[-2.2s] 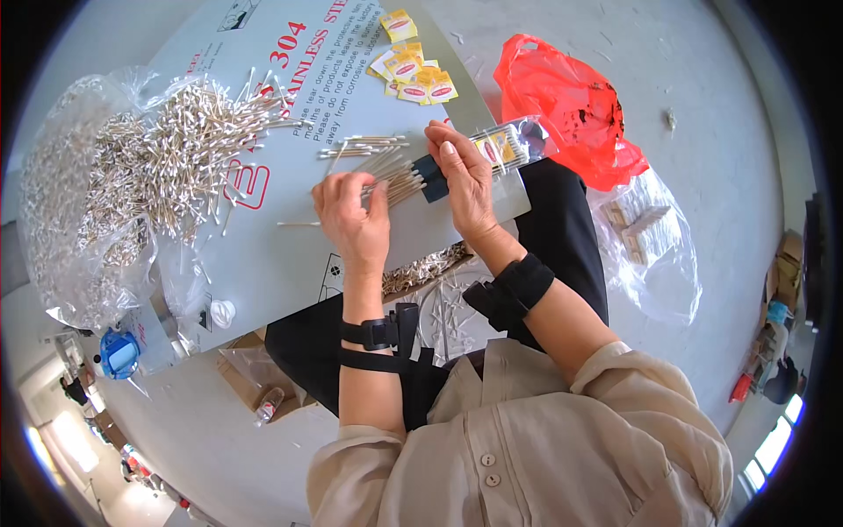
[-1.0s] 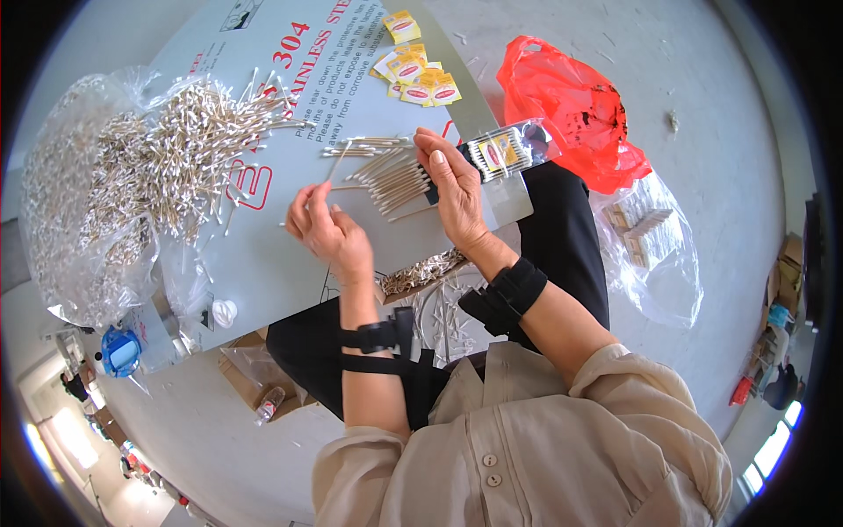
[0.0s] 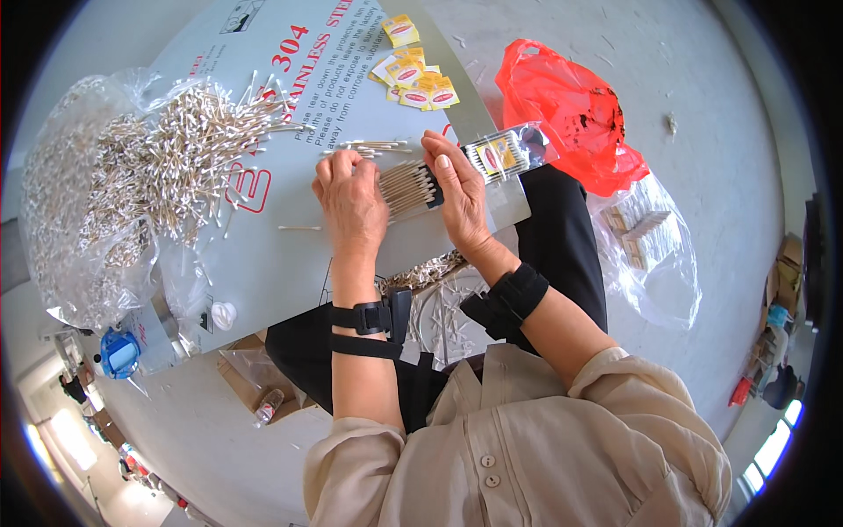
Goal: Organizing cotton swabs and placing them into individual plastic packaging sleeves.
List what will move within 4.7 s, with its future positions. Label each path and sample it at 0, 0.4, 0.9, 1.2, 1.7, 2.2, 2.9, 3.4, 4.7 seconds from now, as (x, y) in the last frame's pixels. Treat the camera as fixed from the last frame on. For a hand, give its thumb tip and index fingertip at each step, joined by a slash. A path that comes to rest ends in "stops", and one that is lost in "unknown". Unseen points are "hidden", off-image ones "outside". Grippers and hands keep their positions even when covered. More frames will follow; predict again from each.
left hand: (370, 179)/(372, 171) (352, 178)/(346, 154) (325, 200)/(316, 175) (434, 234)/(389, 182) (434, 212)/(390, 161) (419, 235)/(377, 173) (309, 225)/(302, 199) (439, 227)/(391, 167) unknown
right hand: (440, 155)/(423, 141) (427, 152)/(412, 136) (449, 144)/(431, 132) (457, 157)/(442, 149) (447, 147)/(427, 133) (455, 209)/(448, 189) (447, 270)/(449, 262) (451, 199)/(456, 194) (447, 208)/(443, 203)

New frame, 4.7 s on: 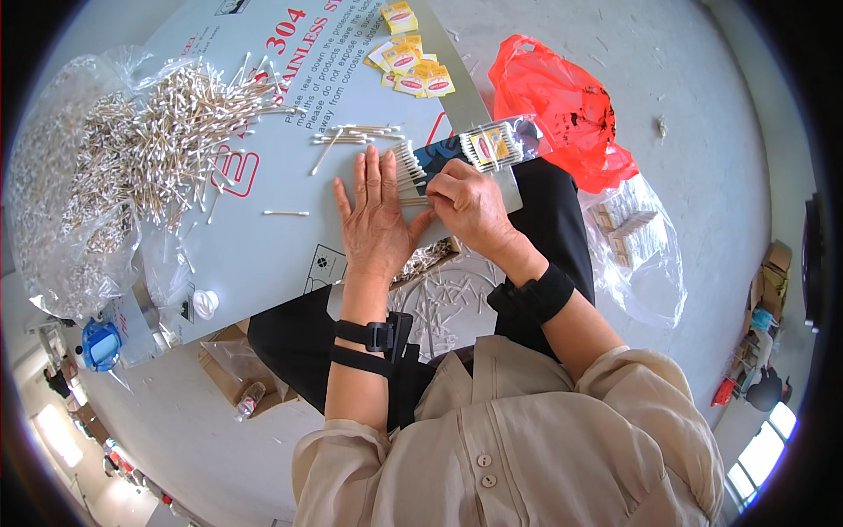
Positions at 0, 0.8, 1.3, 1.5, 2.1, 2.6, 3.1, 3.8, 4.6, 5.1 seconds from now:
clear plastic sleeve with yellow label and dark insert: (491, 146) (491, 146) (491, 146) (491, 146) (491, 146) (491, 146) (491, 146) (491, 146) (491, 146) (513, 137)
bunch of wooden cotton swabs: (400, 177) (402, 177) (402, 174) (402, 176) (403, 176) (406, 183) (405, 185) (408, 181) (426, 169) (435, 165)
right hand: (437, 197)/(433, 192) (432, 179)/(428, 169) (425, 178)/(421, 171) (424, 179)/(420, 170) (424, 173)/(421, 164) (414, 154)/(416, 152) (442, 198)/(411, 153) (431, 165)/(419, 138) (451, 128)/(436, 110) (453, 191)/(429, 145)

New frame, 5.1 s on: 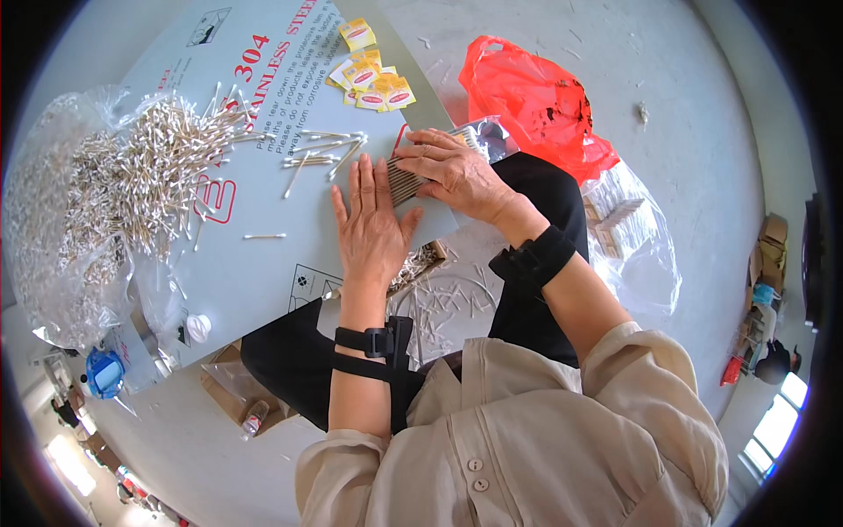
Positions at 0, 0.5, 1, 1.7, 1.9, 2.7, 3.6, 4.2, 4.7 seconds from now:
clear plastic sleeve with yellow label and dark insert: (479, 142) (477, 145) (468, 149) (457, 154) (449, 157) (455, 158) stops
bunch of wooden cotton swabs: (404, 178) (403, 182) (413, 176) (429, 167) (426, 169) (455, 158) stops
bunch of wooden cotton swabs: (320, 150) (320, 150) (320, 150) (320, 150) (320, 150) (320, 150) (345, 170) (350, 197) (344, 205)
right hand: (425, 202)/(396, 159) (425, 198)/(413, 155) unknown

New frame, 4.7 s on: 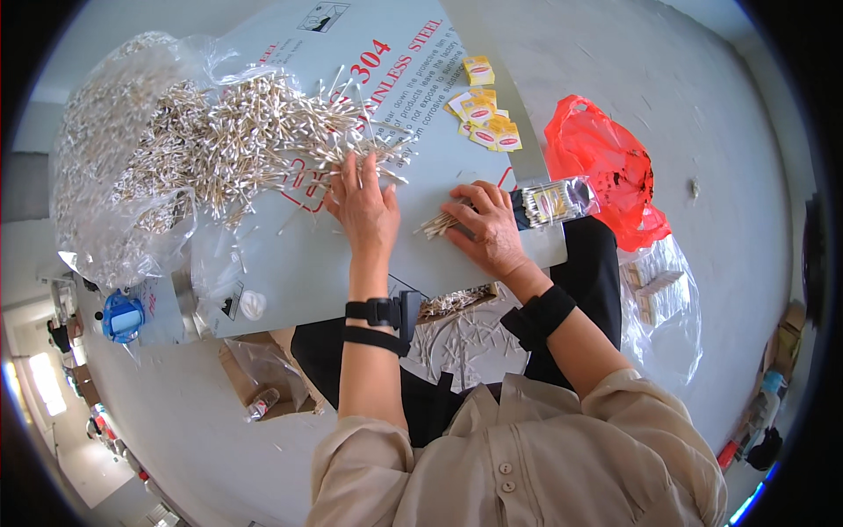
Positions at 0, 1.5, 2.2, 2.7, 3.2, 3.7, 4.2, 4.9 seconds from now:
bunch of wooden cotton swabs: (441, 224) (453, 226) (459, 230) (442, 227) (442, 233) (466, 224) (467, 225) (455, 233)
left hand: (384, 191)/(369, 157) (440, 228)/(441, 207) (471, 254)/(445, 205) (384, 211)/(394, 194) (408, 187)/(405, 183) (478, 247)/(444, 201) (472, 238)/(442, 192) (412, 209)/(392, 186)
right hand: (452, 234)/(450, 207) (456, 239)/(460, 201) (481, 245)/(479, 230) (457, 244)/(459, 195) (463, 244)/(449, 218) (487, 243)/(483, 194) (490, 224)/(492, 193) (474, 192)/(478, 167)

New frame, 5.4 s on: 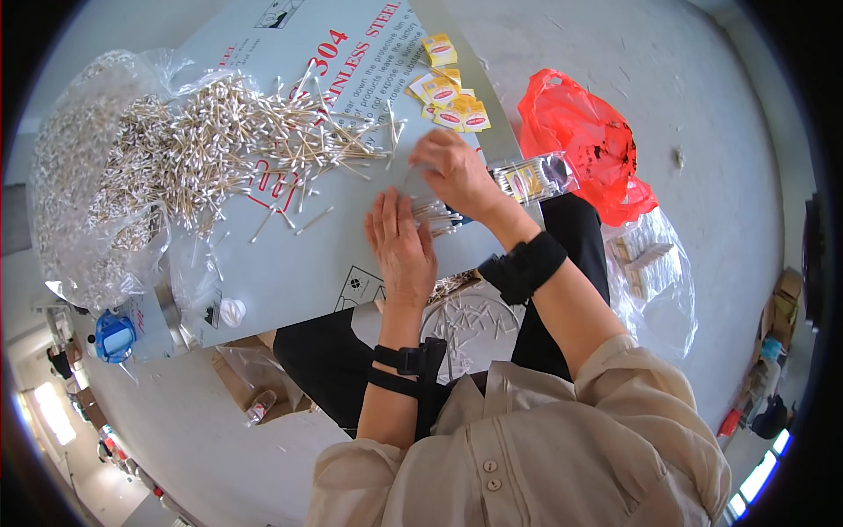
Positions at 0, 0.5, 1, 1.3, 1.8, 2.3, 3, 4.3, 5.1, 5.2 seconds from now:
left hand: (430, 223)/(402, 196) (447, 235)/(418, 200) (442, 225)/(406, 191) (454, 226)/(413, 191) (456, 237)/(441, 187) (461, 224)/(445, 176) (470, 234)/(442, 185) (414, 213)/(411, 206) (455, 234)/(416, 190) (457, 233)/(418, 187)
right hand: (426, 173)/(414, 163) (421, 173)/(422, 171) (426, 188)/(427, 187) (438, 199)/(424, 188) (458, 199)/(460, 170) (461, 193)/(459, 174) (464, 180)/(449, 165) (428, 172)/(432, 171) (430, 169)/(428, 161) (452, 161)/(445, 153)

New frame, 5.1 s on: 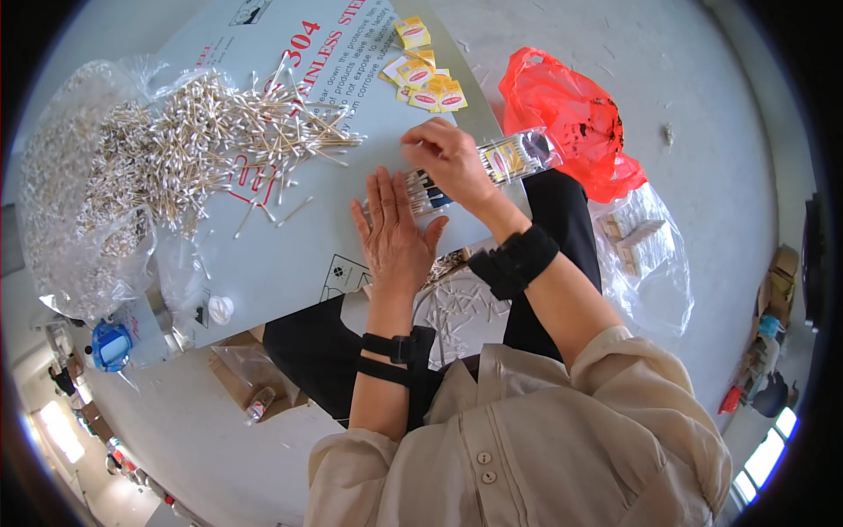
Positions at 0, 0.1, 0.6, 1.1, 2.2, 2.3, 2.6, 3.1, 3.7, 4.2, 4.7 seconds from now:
left hand: (438, 216)/(395, 173) (440, 215)/(397, 171) (356, 203)/(327, 177) (368, 187)/(350, 168) (429, 190)/(381, 146) (430, 193)/(387, 146) (400, 190)/(358, 156) (357, 183)/(337, 157) (442, 217)/(393, 161) unknown
right hand: (408, 151)/(406, 143) (429, 142)/(422, 135) (446, 148)/(434, 127) (433, 145)/(414, 130) (438, 144)/(417, 134) (442, 147)/(420, 136) (444, 152)/(429, 130) (425, 154)/(419, 137) (432, 182)/(437, 177) (427, 185)/(432, 181) (450, 157)/(447, 149)

